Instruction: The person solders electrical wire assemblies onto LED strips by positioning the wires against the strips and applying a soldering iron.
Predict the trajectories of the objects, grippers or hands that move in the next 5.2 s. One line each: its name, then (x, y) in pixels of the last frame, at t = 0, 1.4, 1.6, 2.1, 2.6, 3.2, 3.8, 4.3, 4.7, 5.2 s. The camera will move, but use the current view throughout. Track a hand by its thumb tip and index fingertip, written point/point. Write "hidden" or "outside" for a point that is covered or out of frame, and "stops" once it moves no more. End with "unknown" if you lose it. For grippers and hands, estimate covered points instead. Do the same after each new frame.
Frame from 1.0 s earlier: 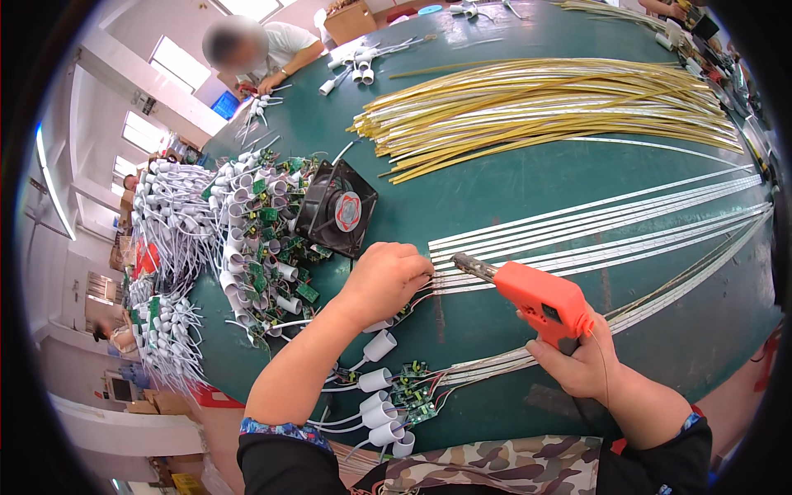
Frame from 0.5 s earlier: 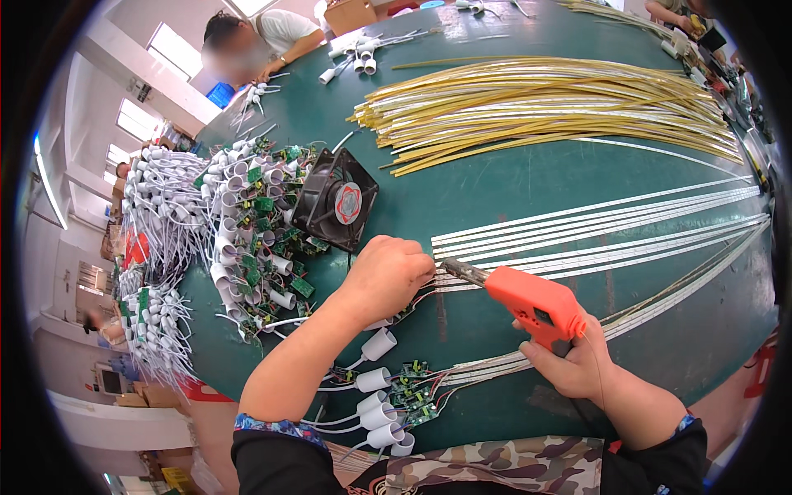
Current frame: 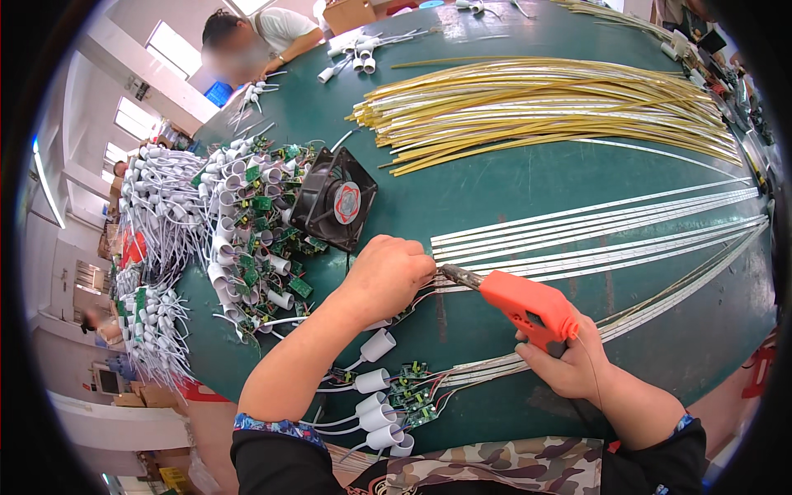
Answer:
orange soldering gun: (528, 304) (554, 295) (567, 286) (652, 263) (705, 253) (681, 246) (652, 257) (586, 318) (594, 289) (641, 270)
bunch of white LED strips with wired sockets: (575, 262) (575, 262) (590, 256) (563, 272) (544, 348) stops
white socket wire assembly with green circuit board: hidden hidden hidden hidden hidden (299, 356) (319, 285) (517, 331) (539, 332) (549, 329)
left hand: (427, 277)/(424, 275) (419, 301)/(415, 269) (417, 292)/(408, 275) (397, 321)/(384, 311) (461, 455)/(442, 434) (293, 365)/(296, 350) (340, 308)/(335, 294) (547, 336)/(528, 349) (542, 335)/(536, 352) (544, 334)/(538, 351)
right hand: (520, 350)/(522, 302) (540, 346)/(546, 303) (550, 340)/(555, 297) (624, 322)/(638, 261) (674, 309)/(685, 249) (654, 300)/(665, 246) (637, 308)/(622, 278) (562, 347)/(639, 268) (558, 344)/(584, 264) (587, 320)/(604, 291)

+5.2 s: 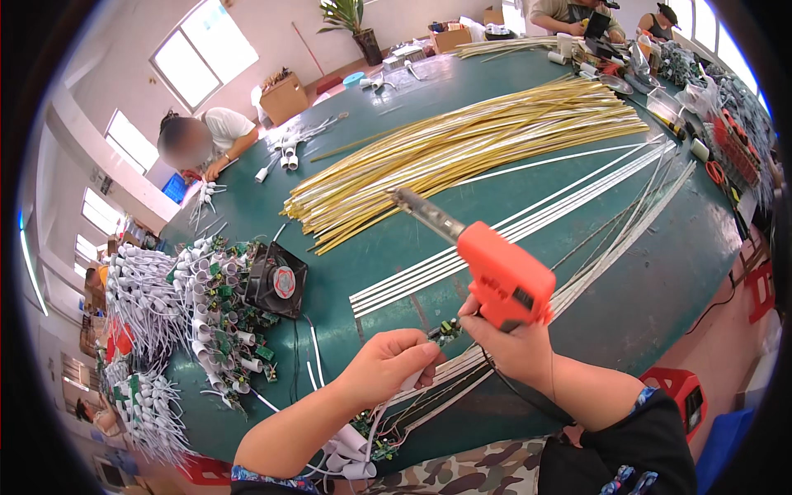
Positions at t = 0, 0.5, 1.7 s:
white socket wire assembly with green circuit board: (433, 339) (443, 331) (348, 394)
left hand: (432, 344)/(438, 360) (461, 345)/(454, 305) (348, 394)/(345, 390)
right hand: (463, 325)/(469, 298) (466, 318)/(468, 308) (473, 305)/(478, 287)

